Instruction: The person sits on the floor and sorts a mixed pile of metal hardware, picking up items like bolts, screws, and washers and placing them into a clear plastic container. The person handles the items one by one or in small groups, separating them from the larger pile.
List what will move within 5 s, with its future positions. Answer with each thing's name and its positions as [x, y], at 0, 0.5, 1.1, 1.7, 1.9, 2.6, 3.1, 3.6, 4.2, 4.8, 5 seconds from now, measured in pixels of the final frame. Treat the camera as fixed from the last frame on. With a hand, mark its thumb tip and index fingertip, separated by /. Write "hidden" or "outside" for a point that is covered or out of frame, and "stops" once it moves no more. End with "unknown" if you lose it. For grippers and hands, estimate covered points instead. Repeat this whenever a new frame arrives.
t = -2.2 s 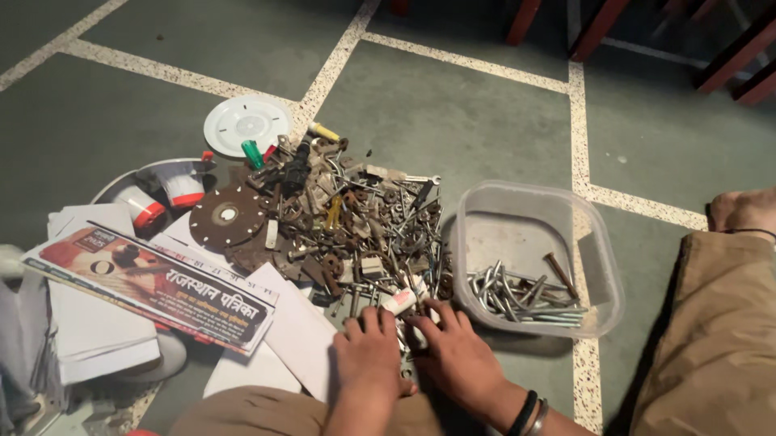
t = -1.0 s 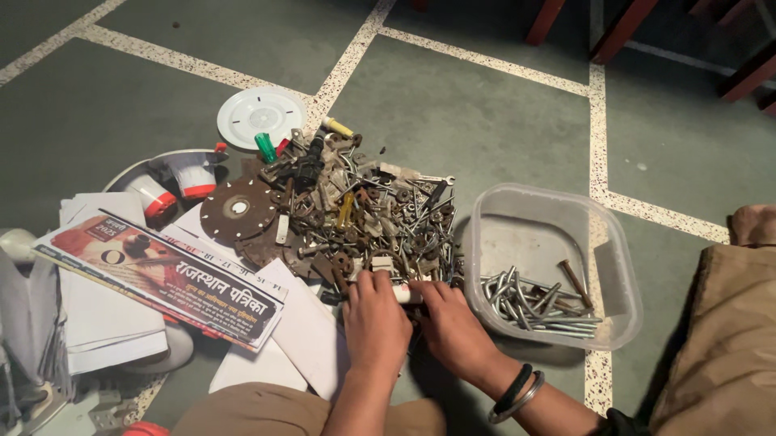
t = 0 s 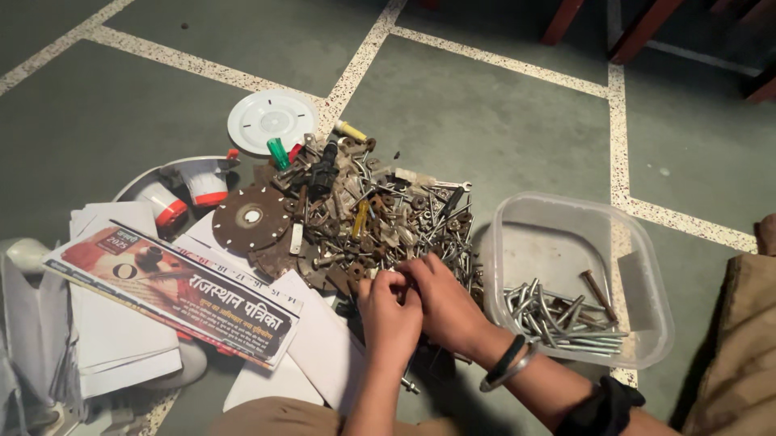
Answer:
small white bottle with red label: [404, 298] [409, 315] stops
yellow-handled screwdriver: [360, 219] [360, 219] [360, 219] [360, 219] [360, 219] [360, 219] [360, 219] [360, 219] [362, 209] [363, 199] [370, 218]
rusty curved hook bolt: hidden [433, 278] [516, 268] [538, 282] [550, 285] [538, 288] hidden hidden hidden hidden hidden
left hand: [411, 293]/[401, 285] [431, 293]/[422, 284] [502, 307]/[501, 300] [552, 310]/[549, 316] [545, 309]/[531, 294] [544, 313]/[517, 284] [472, 301]/[468, 277] [332, 250]/[323, 233] [333, 237]/[294, 199] [343, 233]/[321, 201] [377, 239]/[367, 211]
right hand: [406, 307]/[400, 267] [443, 298]/[438, 266] [548, 288]/[537, 269] [588, 325]/[572, 309] [587, 326]/[579, 315] [582, 331]/[572, 321] [583, 327]/[568, 311] [469, 295]/[452, 281] [337, 240]/[326, 193] [367, 239]/[354, 215] [416, 184]/[405, 171]

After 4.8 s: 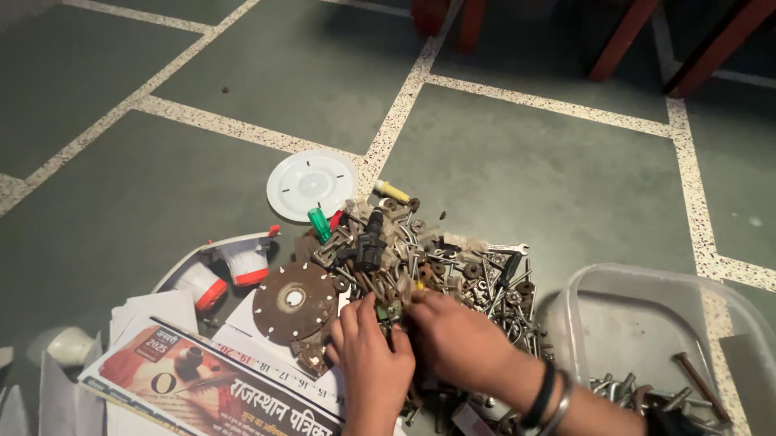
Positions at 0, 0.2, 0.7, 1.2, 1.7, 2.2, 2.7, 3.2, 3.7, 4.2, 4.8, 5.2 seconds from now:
yellow-handled screwdriver: [420, 288] [430, 314] [430, 314] [430, 314] [430, 314] [430, 314] [444, 362] [463, 347] stops
silver curved hook bolt: hidden hidden hidden hidden hidden hidden hidden [481, 333] [598, 378] [720, 398] [642, 387] [654, 386]
black plastic pipe fitting: [371, 242] [371, 242] [371, 242] [367, 261] [369, 276] stops
left hand: [398, 329]/[372, 291] [437, 337]/[423, 300] [410, 319]/[385, 284] [427, 325]/[390, 290] [421, 338]/[421, 318] [461, 379]/[447, 339] [443, 377]/[437, 344] [457, 364]/[454, 353] [628, 403]/[613, 392] [749, 428]/[739, 431] [639, 418]/[618, 386] outside/[633, 403]
right hand: [426, 336]/[410, 306] [477, 267]/[462, 249] [409, 264]/[411, 221] [418, 274]/[420, 258] [470, 347]/[462, 332] [465, 334]/[462, 314] [475, 365]/[459, 329] [501, 356]/[498, 332] outside/[662, 414] outside outside outside

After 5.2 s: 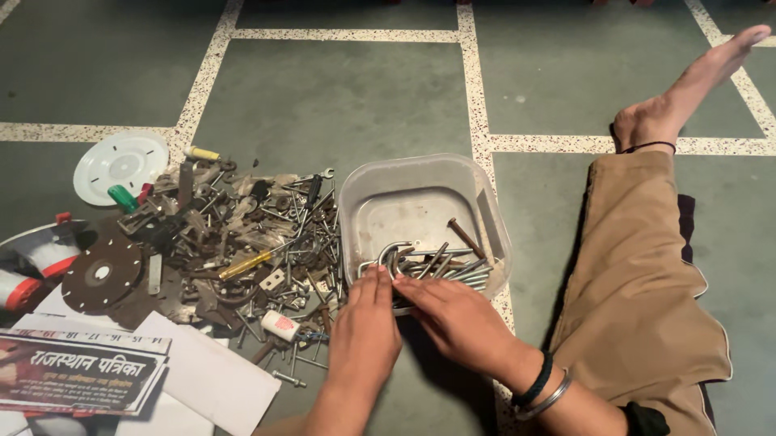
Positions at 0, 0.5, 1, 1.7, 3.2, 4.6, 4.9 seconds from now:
left hand: [381, 306]/[378, 268] [383, 309]/[377, 269] [375, 317]/[377, 278] [274, 355]/[273, 308] [244, 309]/[247, 300] [391, 344]/[379, 292] [379, 340]/[376, 292]
right hand: [418, 318]/[398, 282] [413, 318]/[394, 285] [409, 322]/[390, 287] [321, 367]/[305, 327] [319, 352]/[314, 334] [412, 266]/[405, 254] [416, 267]/[405, 252]

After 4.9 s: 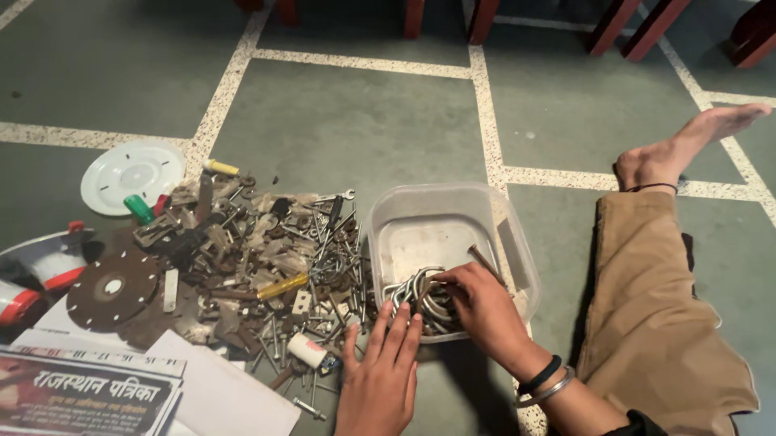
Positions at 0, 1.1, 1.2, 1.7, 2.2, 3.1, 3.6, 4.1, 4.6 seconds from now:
left hand: [415, 365]/[415, 316] [405, 369]/[414, 316] [405, 369]/[414, 316] [404, 371]/[413, 317] [406, 371]/[414, 318] [405, 369]/[413, 317] [404, 368]/[414, 315] [332, 345]/[319, 306] [330, 342]/[313, 309]
right hand: [451, 293]/[441, 277] [449, 291]/[440, 277] [449, 291]/[440, 278] [450, 292]/[441, 279] [450, 291]/[442, 279] [449, 289]/[440, 277] [448, 290]/[439, 277] [453, 291]/[442, 276] [433, 295]/[426, 276]

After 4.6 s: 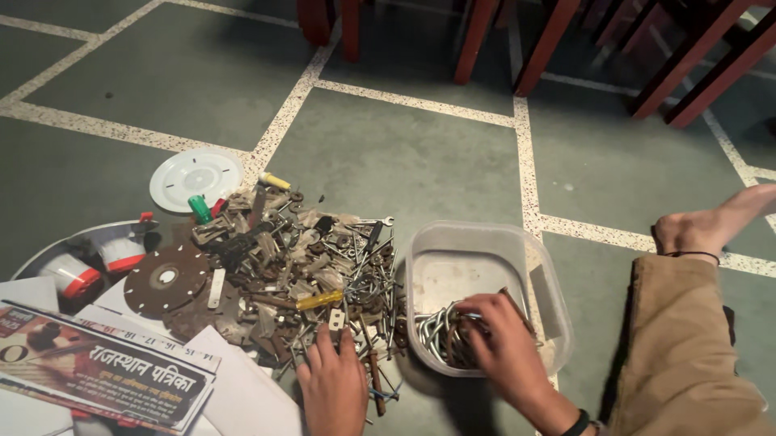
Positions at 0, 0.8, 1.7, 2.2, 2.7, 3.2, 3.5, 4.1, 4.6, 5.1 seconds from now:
small white bottle with red label: hidden hidden [352, 351] [382, 331] [421, 317] [455, 281] [448, 273] [435, 280] [425, 285] [426, 293]
beige ceramic connector block: [337, 320] hidden [461, 308] [470, 303] hidden hidden hidden hidden hidden hidden
left hand: [357, 361]/[343, 326] [374, 343]/[367, 333] [313, 334]/[363, 327] [371, 328]/[386, 314] [364, 330]/[418, 311] [369, 326]/[408, 307] [384, 332]/[418, 314] [395, 333]/[417, 314] [397, 330]/[419, 312] [399, 328]/[421, 312]
right hand: [466, 325]/[461, 306] [426, 338]/[424, 312] [484, 292]/[458, 295] [484, 291]/[474, 284] [425, 335]/[427, 297] [468, 294]/[463, 269] [455, 290]/[461, 269] [456, 290]/[452, 279] [452, 291]/[448, 278] [445, 277]/[439, 252]

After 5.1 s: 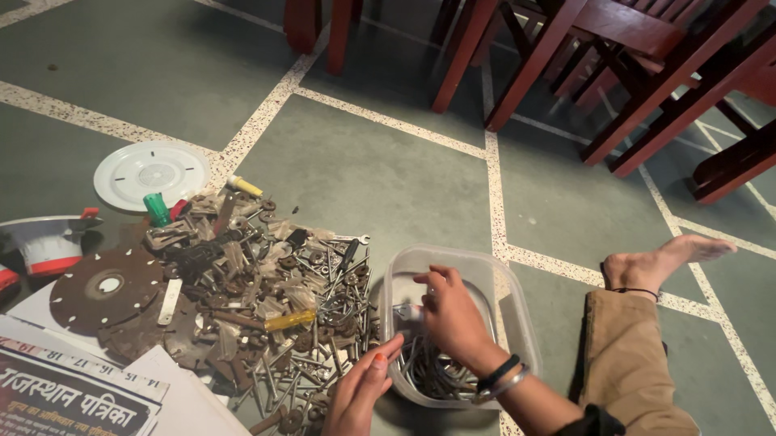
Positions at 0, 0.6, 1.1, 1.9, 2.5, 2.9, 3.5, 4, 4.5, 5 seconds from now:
yellow-handled screwdriver: [290, 320] [290, 320] [290, 320] [303, 336] [302, 358] [309, 354] [299, 345] [307, 344] [302, 344] [301, 336]
left hand: [376, 356]/[395, 338] [332, 357]/[330, 342] [278, 358]/[266, 316] [284, 377]/[286, 343] [301, 393]/[284, 366] [303, 364]/[292, 350] [294, 352]/[282, 342] [303, 353]/[295, 340] [302, 354]/[296, 340] [295, 344]/[299, 332]
right hand: [423, 304]/[418, 278] [371, 340]/[376, 297] [371, 344]/[374, 302] [371, 347]/[373, 310] [372, 350]/[368, 309] [372, 350]/[367, 314] stops

